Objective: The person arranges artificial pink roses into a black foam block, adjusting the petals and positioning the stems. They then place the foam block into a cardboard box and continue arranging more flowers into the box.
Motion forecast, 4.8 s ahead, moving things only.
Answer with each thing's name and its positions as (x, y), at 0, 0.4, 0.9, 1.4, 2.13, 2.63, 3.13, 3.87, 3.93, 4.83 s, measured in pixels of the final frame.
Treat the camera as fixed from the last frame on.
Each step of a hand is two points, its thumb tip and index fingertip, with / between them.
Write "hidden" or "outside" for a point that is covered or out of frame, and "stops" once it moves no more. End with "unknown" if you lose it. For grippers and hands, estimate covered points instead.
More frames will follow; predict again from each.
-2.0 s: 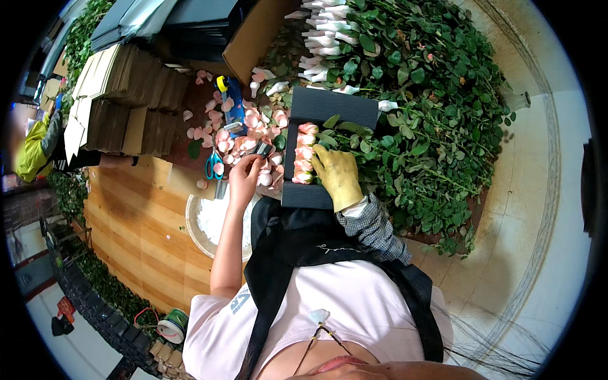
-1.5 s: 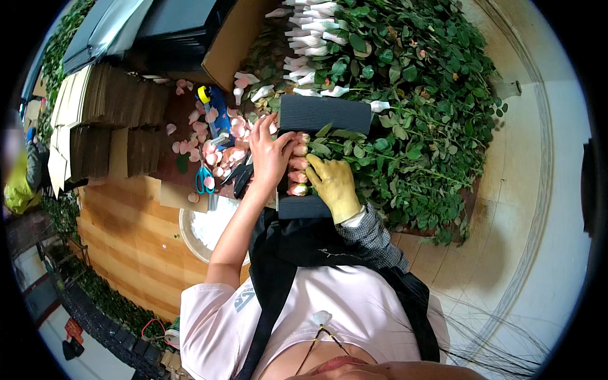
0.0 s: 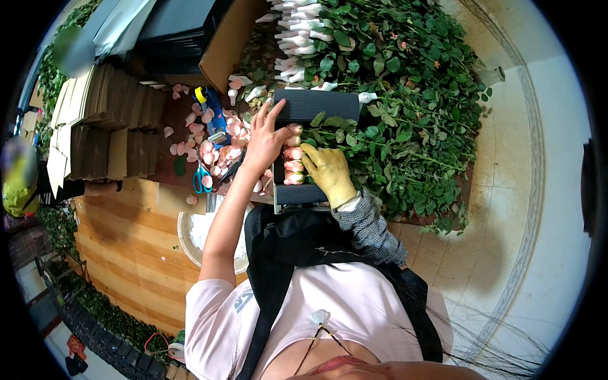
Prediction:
small brown cardboard divider: hidden hidden hidden (235, 158) (299, 156) (299, 152) (303, 140) hidden hidden hidden
left hand: (286, 137)/(286, 134) (249, 159)/(243, 161) (129, 154)/(113, 155) (230, 160)/(228, 147) (303, 176)/(303, 138) (300, 173)/(301, 139) (299, 153)/(300, 138) (294, 176)/(296, 149) (295, 177)/(292, 149) (279, 176)/(275, 161)
right hand: (303, 156)/(304, 148) (304, 156)/(305, 148) (304, 154)/(304, 148) (301, 156)/(304, 155) (306, 150)/(308, 142) (345, 183)/(334, 162) (312, 160)/(318, 150) (320, 138)/(315, 127) (318, 158)/(314, 146) (312, 169)/(298, 148)

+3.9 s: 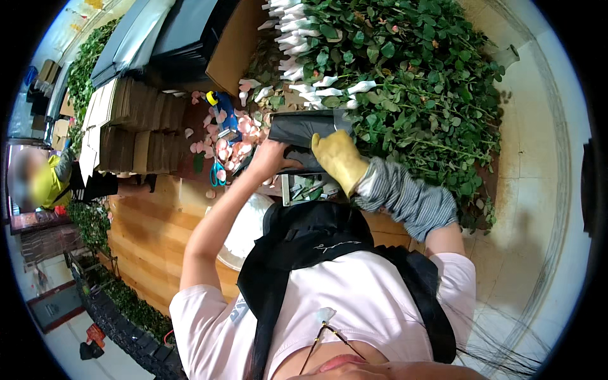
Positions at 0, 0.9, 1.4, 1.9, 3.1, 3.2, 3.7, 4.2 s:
black stapler: (237, 163) (237, 163) (246, 155) (263, 155) (248, 174) (247, 158) (266, 138) (345, 142)
left hand: (300, 169)/(297, 143) (284, 168)/(279, 153) (258, 174)/(249, 161) (263, 194)/(254, 160) (253, 180)/(258, 160) (262, 179)/(261, 164) (281, 147)/(280, 158) (324, 185)/(323, 134)
right hand: (323, 150)/(319, 139) (314, 160)/(299, 140) (316, 164)/(301, 143) (312, 165)/(300, 144) (318, 156)/(304, 140) (315, 155)/(302, 141) (314, 156)/(303, 143) (338, 165)/(337, 178)

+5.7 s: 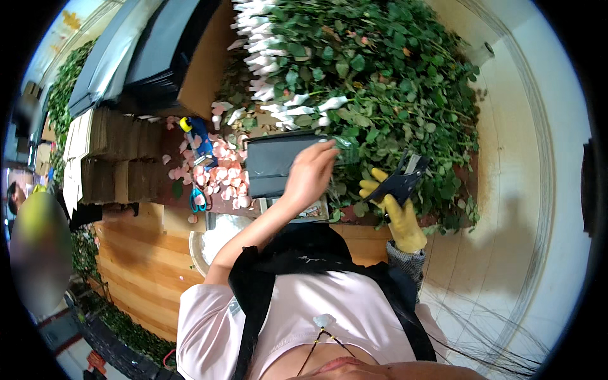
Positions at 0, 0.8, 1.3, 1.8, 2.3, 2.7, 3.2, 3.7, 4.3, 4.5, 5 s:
bunch of pink roses with black corrugated wrapper: (285, 165) (291, 165) (291, 165) (291, 165) (291, 165) (291, 165) (291, 165) (283, 163) (281, 166) (282, 167) (352, 162)
black stapler: (400, 179) (232, 180) (228, 185) stops
left hand: (329, 158)/(334, 148) (238, 184)/(221, 173) (220, 201)/(211, 194) (218, 201)/(213, 195) (197, 181)/(201, 179) (223, 167)/(227, 175) (328, 118)/(335, 110) (330, 179)/(327, 174) (272, 176)/(268, 156) (243, 183)/(244, 191) (287, 271)/(305, 250)
right hand: (385, 196)/(376, 173) (196, 139)/(200, 143) (208, 176)/(215, 180) (303, 192)/(329, 198) (195, 167)/(199, 170) (212, 210)/(216, 212) (354, 173)/(347, 185) (353, 189)/(346, 199) (327, 202)/(323, 198) (327, 200)/(322, 197) (405, 194)/(395, 176)

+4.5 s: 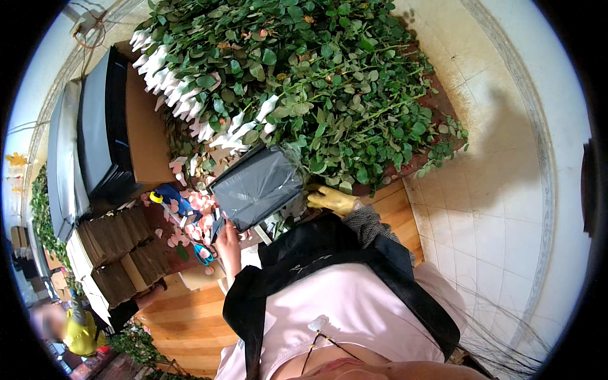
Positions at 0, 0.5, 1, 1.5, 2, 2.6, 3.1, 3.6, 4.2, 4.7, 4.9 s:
bunch of pink roses with black corrugated wrapper: (257, 187) (312, 151) (380, 164) (387, 184) (394, 171) (309, 247) (336, 318) (341, 322) stops
left hand: (229, 221)/(235, 227) (274, 301)/(280, 276) (266, 211)/(271, 171) (272, 220)/(278, 184) (287, 243)/(284, 208) (355, 312)/(314, 318) (351, 347)/(348, 335) (353, 330)/(353, 328) (337, 318)/(338, 315) (293, 296)/(298, 296) (266, 289)/(270, 286)
right hand: (312, 195)/(307, 193) (375, 156)/(357, 143) (418, 166)/(398, 152) (430, 182)/(411, 165) (409, 151)/(386, 141) (268, 251)/(263, 250) (306, 298)/(309, 293) (329, 287)/(320, 275) (346, 293)/(337, 280) (339, 260)/(328, 247) (319, 252)/(304, 240)

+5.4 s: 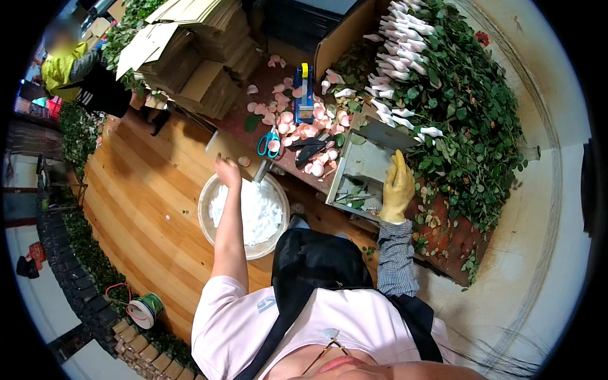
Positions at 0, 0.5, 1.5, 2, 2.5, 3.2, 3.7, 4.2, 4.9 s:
large brown corrugated cardboard sheet: (233, 152) (231, 154) (150, 251) (239, 186) (294, 225) (427, 160) (370, 156) (370, 166) (366, 154)
left hand: (230, 158)/(221, 156) (254, 174)/(245, 170) (125, 286)/(131, 282) (257, 223)/(258, 209) (220, 237)/(218, 221) (339, 140)/(329, 142) (360, 172)/(362, 161) (365, 180)/(373, 159) (359, 177)/(369, 156)
right hand: (395, 165)/(400, 151) (393, 164)/(396, 150) (346, 161)/(343, 142) (285, 185)/(264, 176) (359, 200)/(352, 189) (455, 167)/(456, 154) (376, 169)/(378, 163) (388, 142)/(385, 124) (363, 197)/(363, 185)

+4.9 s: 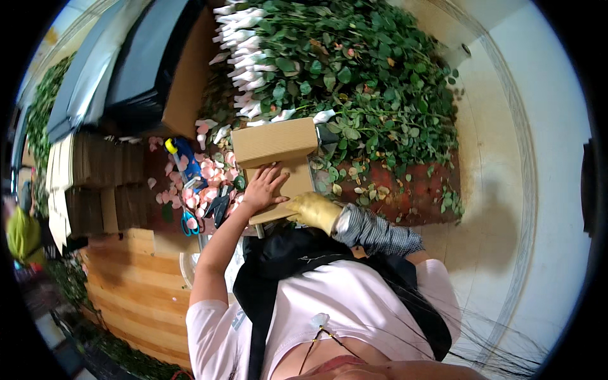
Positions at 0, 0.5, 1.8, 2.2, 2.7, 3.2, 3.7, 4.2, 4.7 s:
large brown corrugated cardboard sheet: (280, 176) (285, 181) (288, 193) (270, 186) (278, 181) (285, 184) stops
small brown cardboard divider: hidden hidden (268, 189) (255, 186) (256, 185) (257, 186) (261, 182) stops
left hand: (288, 198)/(286, 174) (152, 194)/(147, 189) (265, 184)/(260, 185) (268, 192)/(265, 193) (275, 211)/(268, 192) (274, 212)/(268, 195) (265, 189)/(267, 196) (271, 213)/(272, 205) (274, 210)/(273, 197)
right hand: (292, 224)/(289, 209) (304, 196)/(286, 165) (286, 189)/(280, 175) (275, 188)/(262, 173) (296, 223)/(290, 214) (391, 107)/(391, 105) (339, 200)/(337, 200) (359, 97)/(355, 89) (406, 116)/(407, 110)

